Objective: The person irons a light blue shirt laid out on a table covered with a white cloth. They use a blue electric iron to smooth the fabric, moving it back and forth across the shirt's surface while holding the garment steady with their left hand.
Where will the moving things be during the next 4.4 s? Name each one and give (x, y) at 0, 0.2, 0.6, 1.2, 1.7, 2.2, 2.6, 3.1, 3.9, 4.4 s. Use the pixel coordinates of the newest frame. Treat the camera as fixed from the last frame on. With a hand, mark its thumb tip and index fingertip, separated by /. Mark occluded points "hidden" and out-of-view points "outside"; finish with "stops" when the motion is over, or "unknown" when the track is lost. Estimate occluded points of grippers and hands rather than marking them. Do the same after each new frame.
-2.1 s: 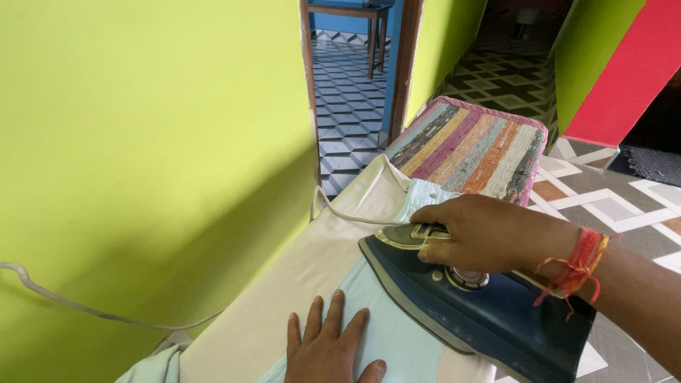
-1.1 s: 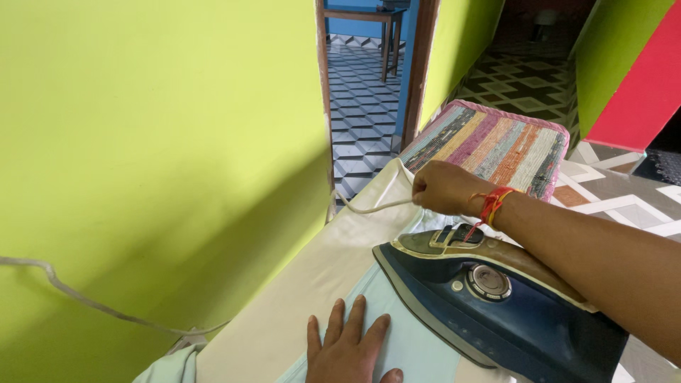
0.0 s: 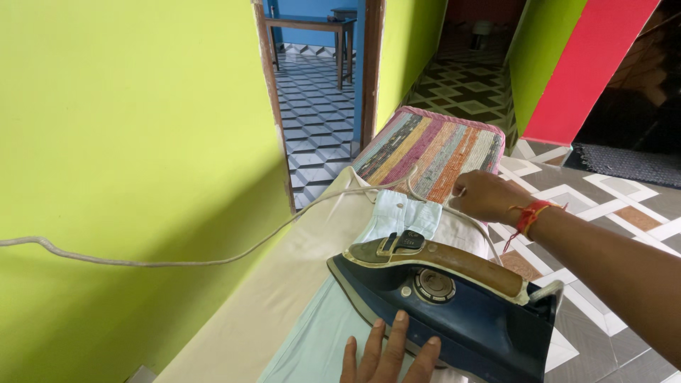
blue electric iron: (447, 304) (447, 304) (445, 306) (431, 295) (448, 307) (467, 315) (444, 301) (448, 301) stops
left hand: (433, 373)/(429, 341) (429, 370)/(423, 338) (421, 363)/(416, 327) (417, 362)/(411, 326) (415, 361)/(403, 318) outside/(373, 322) outside/(371, 325) outside/(371, 324) (393, 356)/(388, 329) (392, 355)/(386, 329)
right hand: (453, 203)/(459, 200) (406, 207)/(409, 213) (398, 272)/(386, 228) (382, 256)/(382, 222) (395, 267)/(398, 236) (407, 275)/(404, 242) (389, 264)/(390, 234) (392, 262)/(397, 233) (423, 243)/(414, 218) (431, 239)/(424, 225)

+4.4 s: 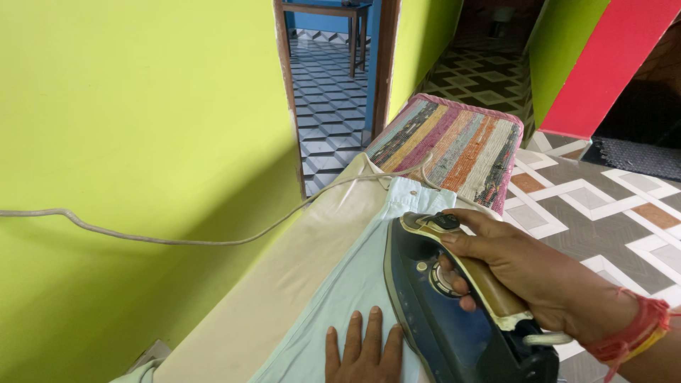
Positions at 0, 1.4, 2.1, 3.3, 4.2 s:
blue electric iron: (463, 300) (455, 295) (448, 271) (431, 277) (426, 280)
left hand: (399, 349)/(394, 323) (394, 351)/(388, 325) (391, 351)/(381, 320) outside/(353, 314) (354, 322)/(346, 306)
right hand: (448, 234)/(441, 220) (464, 212)/(453, 214) (455, 185)/(449, 189) (441, 192)/(435, 192) (435, 193)/(437, 186)

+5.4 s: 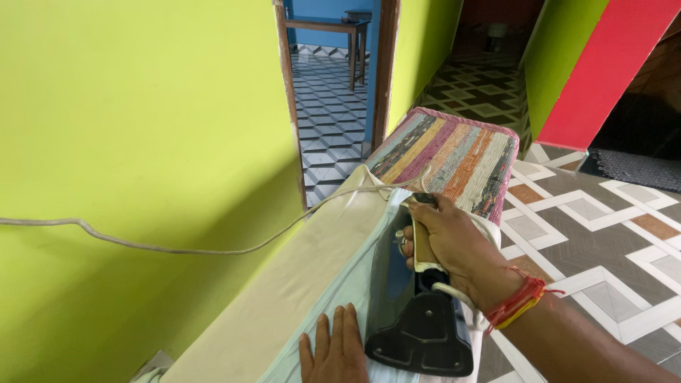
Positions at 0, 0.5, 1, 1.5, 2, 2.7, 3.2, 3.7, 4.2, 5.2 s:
blue electric iron: (417, 285) (428, 292) (431, 294) (426, 291) (408, 290) (420, 309) (421, 332) (399, 319) (413, 350) (409, 327)
left hand: (354, 336)/(346, 303) (359, 344)/(344, 302) outside/(344, 304) outside/(343, 308) outside/(332, 310) (349, 351)/(320, 315) (302, 351)/(294, 313) (314, 351)/(299, 310) (276, 315)/(265, 301) (324, 331)/(297, 298)
right hand: (415, 205)/(411, 204) (407, 218)/(398, 214) (410, 227)/(396, 214) (399, 229)/(387, 220) (376, 242)/(373, 224) (378, 262)/(370, 241) (373, 289)/(371, 258) (358, 272)/(357, 248) (358, 305)/(365, 273) (363, 281)/(365, 252)

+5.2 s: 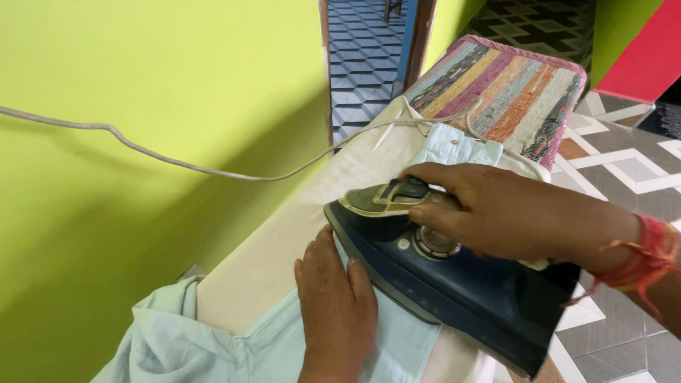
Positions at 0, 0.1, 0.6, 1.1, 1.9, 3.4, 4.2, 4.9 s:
blue electric iron: (451, 266) (473, 275) (447, 255) (473, 273) (475, 276) (460, 267) (469, 266) (460, 259)
left hand: (354, 262)/(327, 226) (352, 263)/(325, 229) (362, 271)/(333, 230) (362, 273)/(333, 227) (365, 280)/(338, 228) (368, 281)/(339, 226) (371, 287)/(335, 231) (373, 292)/(338, 234)
right hand: (405, 212)/(408, 183) (424, 221)/(425, 191) (410, 201)/(405, 172) (413, 221)/(412, 189) (391, 236)/(404, 197) (424, 233)/(456, 217) (422, 235)/(457, 214) (404, 193)/(449, 235)

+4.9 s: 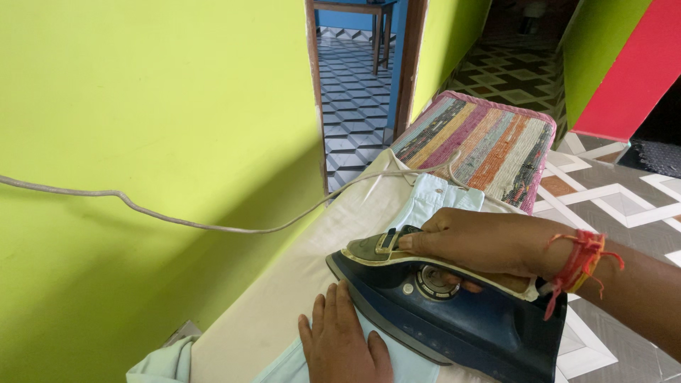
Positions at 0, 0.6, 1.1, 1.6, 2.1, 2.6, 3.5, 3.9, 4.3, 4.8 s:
blue electric iron: (449, 302) (449, 301) (457, 301) (478, 309) (471, 301) (460, 288) (480, 293) (479, 293) (466, 287) (457, 280)
left hand: (373, 338)/(335, 281) (374, 338)/(338, 278) (387, 341)/(348, 288) (390, 345)/(347, 296) (395, 350)/(348, 293) (394, 351)/(349, 293) (400, 354)/(350, 297) (398, 354)/(351, 300) (402, 357)/(353, 299) (411, 356)/(359, 299)
right hand: (394, 242)/(437, 279) (394, 234)/(432, 278) (404, 256)/(436, 255) (424, 264)/(459, 265) (423, 257)/(457, 253) (409, 238)/(451, 241) (430, 244)/(469, 248) (433, 244)/(467, 246) (419, 238)/(450, 240) (410, 233)/(439, 234)

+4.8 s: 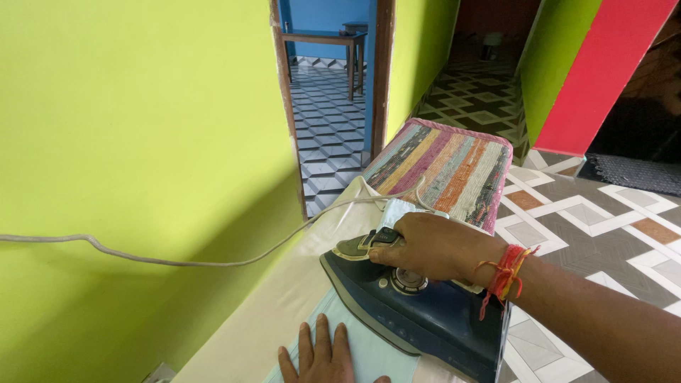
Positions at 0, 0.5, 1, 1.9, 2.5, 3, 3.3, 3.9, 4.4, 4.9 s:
blue electric iron: (419, 299) (419, 291) (444, 302) (435, 293) (416, 289) (429, 310) (407, 298) (394, 306) (416, 323) (422, 332)
left hand: (387, 379)/(335, 326) (388, 379)/(337, 321) (388, 381)/(337, 327) (381, 382)/(335, 321) (380, 380)/(333, 320) (383, 354)/(322, 286) (378, 375)/(325, 315) (385, 380)/(316, 314) outside/(312, 313) outside/(309, 308)
right hand: (372, 258)/(401, 256) (375, 251)/(410, 256) (398, 262)/(435, 262) (387, 246)/(428, 261) (367, 243)/(368, 220) (376, 270)/(379, 240) (353, 262)/(355, 231) (338, 273)/(341, 239) (361, 288)/(357, 253) (362, 297)/(359, 258)

